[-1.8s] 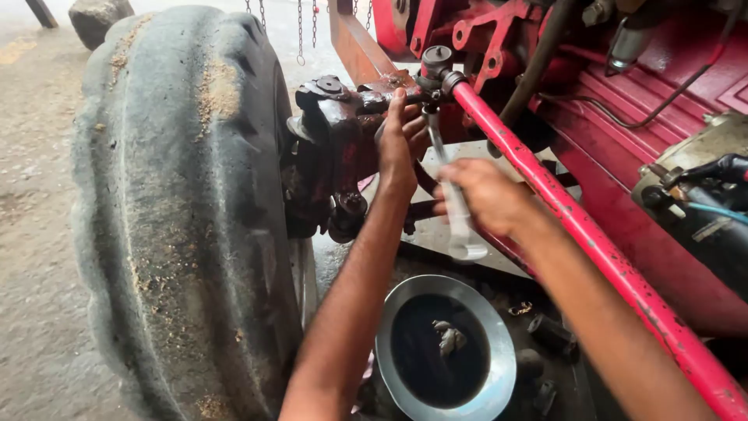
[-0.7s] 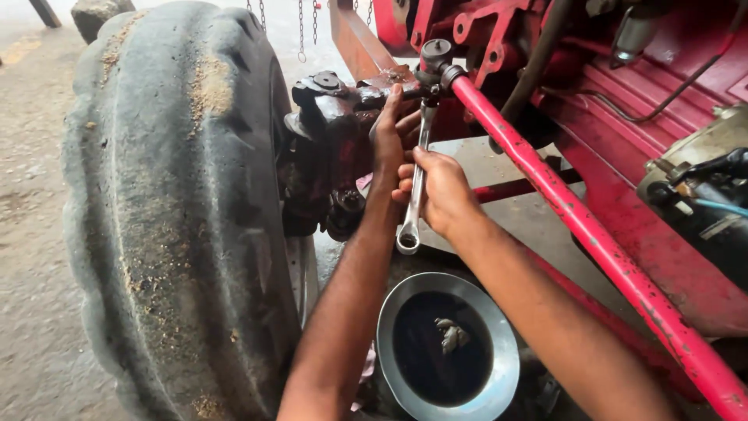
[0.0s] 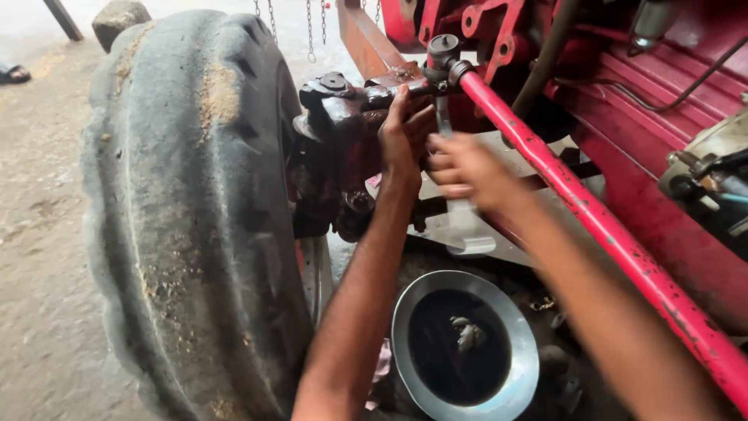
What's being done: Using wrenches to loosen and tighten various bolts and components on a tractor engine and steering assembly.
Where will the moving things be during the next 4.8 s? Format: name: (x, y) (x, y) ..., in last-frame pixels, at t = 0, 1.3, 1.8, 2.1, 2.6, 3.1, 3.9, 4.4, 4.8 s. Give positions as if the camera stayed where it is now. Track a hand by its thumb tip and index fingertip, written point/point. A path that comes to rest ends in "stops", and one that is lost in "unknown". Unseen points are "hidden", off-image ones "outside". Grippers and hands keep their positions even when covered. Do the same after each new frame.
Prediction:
long silver ring wrench: (453, 178) (488, 139) (489, 139) (454, 179) (489, 161) (489, 162) (501, 132) (456, 179) (477, 177)
left hand: (399, 92)/(425, 95) (397, 94)/(422, 99) (408, 92)/(425, 109) (401, 89)/(428, 96) (385, 88)/(407, 88) (391, 85)/(422, 99) (403, 83)/(424, 93) (409, 82)/(435, 95) (405, 83)/(422, 90)
right hand: (433, 135)/(441, 144) (504, 180)/(509, 172) (524, 148)/(530, 154) (447, 209)/(466, 177) (523, 196)/(518, 171) (537, 199)/(536, 185) (558, 183)/(560, 187) (461, 229)/(465, 183) (488, 221)/(488, 199)

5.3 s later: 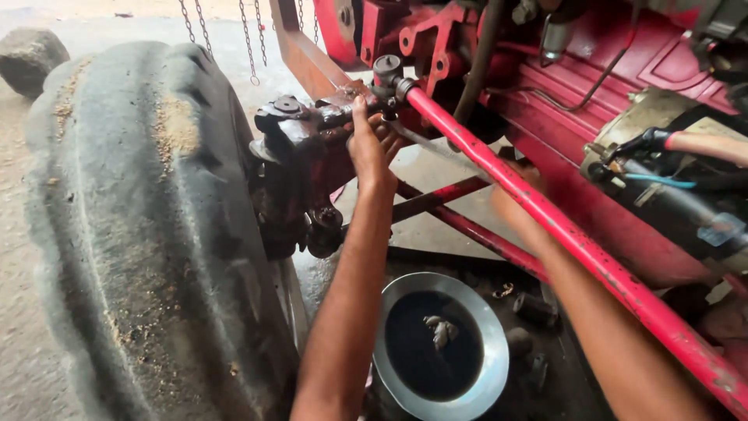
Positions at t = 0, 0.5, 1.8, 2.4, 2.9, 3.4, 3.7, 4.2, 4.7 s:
long silver ring wrench: (449, 156) (456, 158) (445, 177) (449, 157) (432, 182) (433, 184) (459, 154) (423, 182) (392, 189)
left hand: (357, 102)/(384, 116) (365, 102)/(380, 102) (356, 108)/(378, 118) (361, 107)/(377, 108) (369, 106)/(387, 118) (361, 106)/(382, 110) (365, 108)/(385, 110) (375, 122)/(386, 119) (370, 129)/(390, 119)
right hand: (497, 185)/(496, 171) (501, 178)/(505, 178) (485, 210)/(475, 185) (481, 217)/(485, 203) (454, 223)/(456, 181) (448, 229)/(446, 181) (500, 172)/(508, 182) (424, 207)/(420, 214) (381, 203)/(376, 208)

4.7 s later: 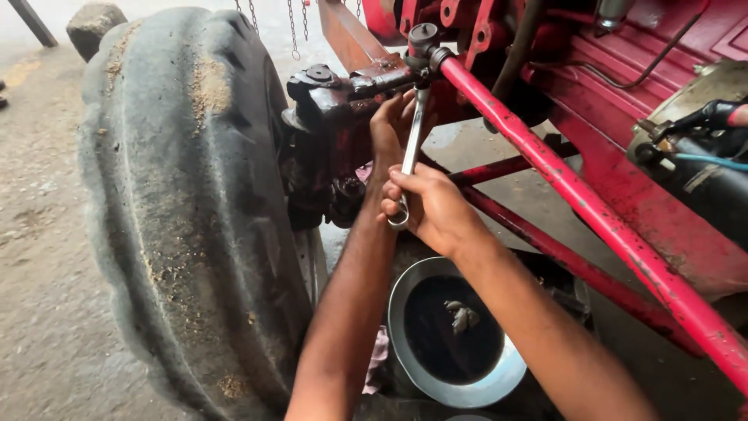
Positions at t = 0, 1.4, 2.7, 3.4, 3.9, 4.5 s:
long silver ring wrench: (410, 154) (448, 165) (431, 149) (419, 75) (413, 64) (415, 60)
small dark wrench: hidden hidden (400, 145) (389, 138) (388, 133) (385, 125)
left hand: (397, 95)/(418, 86) (403, 86)/(419, 105) (400, 17)/(393, 43) (413, 22)/(408, 37) (414, 13)/(413, 31) (408, 16)/(406, 37)
right hand: (397, 169)/(392, 173) (458, 183)/(444, 187) (435, 219)/(426, 218) (408, 103)/(398, 101) (400, 99)/(400, 109) (404, 94)/(388, 97)

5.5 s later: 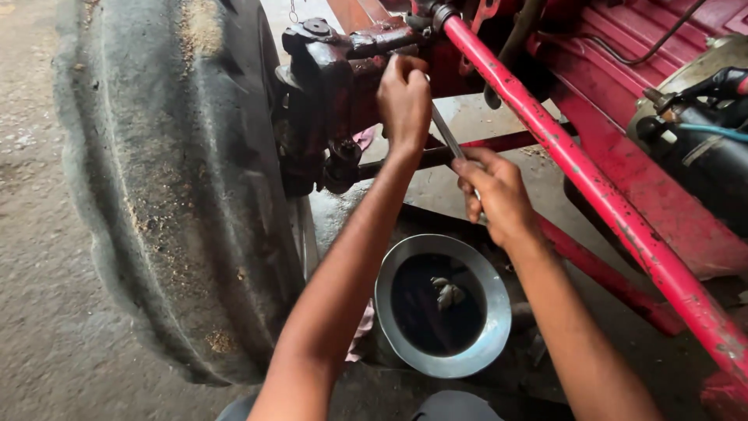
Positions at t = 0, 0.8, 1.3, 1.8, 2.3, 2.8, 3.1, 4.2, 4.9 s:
long silver ring wrench: (453, 146) (422, 141) (472, 123) (479, 122) (483, 97) (482, 104) (445, 136) (451, 158) (445, 165)
left hand: (410, 69)/(418, 64) (399, 79)/(420, 70) (398, 75)/(418, 65) (406, 76)/(423, 72) (408, 78)/(420, 66) (412, 81)/(423, 64) (425, 82)/(430, 67) (396, 82)/(396, 94) (418, 93)/(423, 83)
right hand: (457, 163)/(451, 159) (413, 155)/(415, 151) (480, 143)/(472, 151) (497, 144)/(496, 151) (516, 113)/(520, 116) (509, 128)/(516, 132) (448, 161)/(440, 169) (462, 92)/(467, 105) (462, 99)/(452, 51)

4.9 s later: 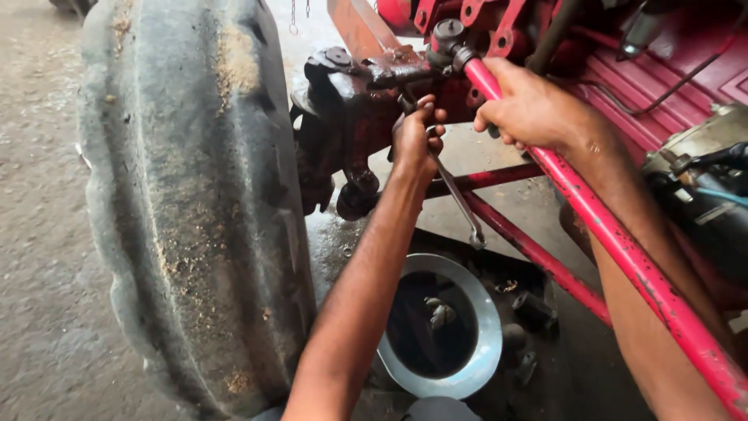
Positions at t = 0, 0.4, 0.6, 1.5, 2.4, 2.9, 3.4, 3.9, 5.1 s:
long silver ring wrench: (449, 181) (451, 182) (447, 183) (453, 184) (447, 174) (459, 172) (480, 162) (431, 171) (403, 155)
left hand: (427, 107)/(432, 96) (425, 108)/(430, 98) (427, 107)/(430, 98) (430, 108)/(436, 102) (433, 106)/(447, 103) (430, 107)/(440, 102) (426, 110)/(432, 101) (425, 107)/(439, 107) (390, 96)/(420, 93)
right hand: (480, 119)/(471, 69) (482, 117)/(471, 73) (480, 120)/(471, 71) (485, 119)/(474, 76) (442, 175)/(434, 180) (454, 183)/(445, 188) (508, 205)/(476, 176) (427, 188)/(420, 191) (384, 170)/(377, 166)

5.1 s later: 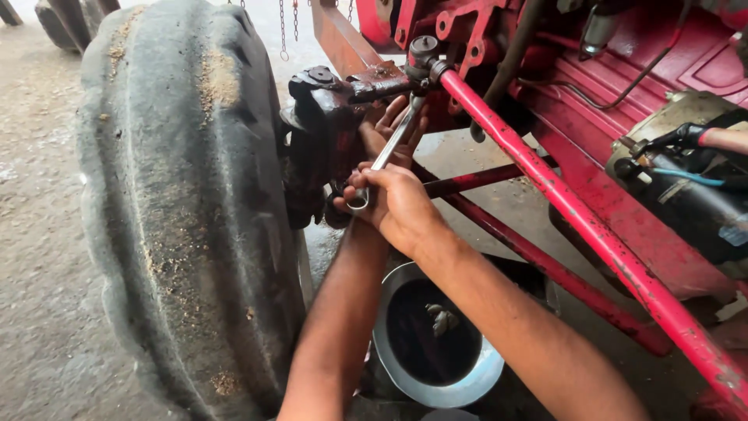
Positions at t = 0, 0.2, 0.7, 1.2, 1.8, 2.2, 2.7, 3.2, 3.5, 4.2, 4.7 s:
long silver ring wrench: (386, 153) (390, 155) (406, 165) (456, 152) (462, 141) (471, 113) (466, 136) (429, 170) (467, 142) (406, 171) (467, 120)
left hand: (373, 101)/(403, 97) (382, 105)/(405, 100) (394, 109)/(407, 102) (382, 105)/(404, 98) (383, 104)/(401, 98) (384, 102)/(404, 91) (389, 103)/(406, 94) (402, 110)/(407, 107) (396, 116)/(404, 103) (409, 112)/(409, 107) (398, 109)/(406, 97)
right hand: (368, 168)/(362, 165) (366, 172)/(363, 174) (390, 177)/(395, 189) (460, 188)/(464, 196) (488, 168)/(496, 157) (512, 124)/(513, 118) (489, 155)/(494, 164) (448, 202)/(435, 201) (508, 152)/(499, 164) (406, 210)/(402, 232) (532, 126)/(525, 134)

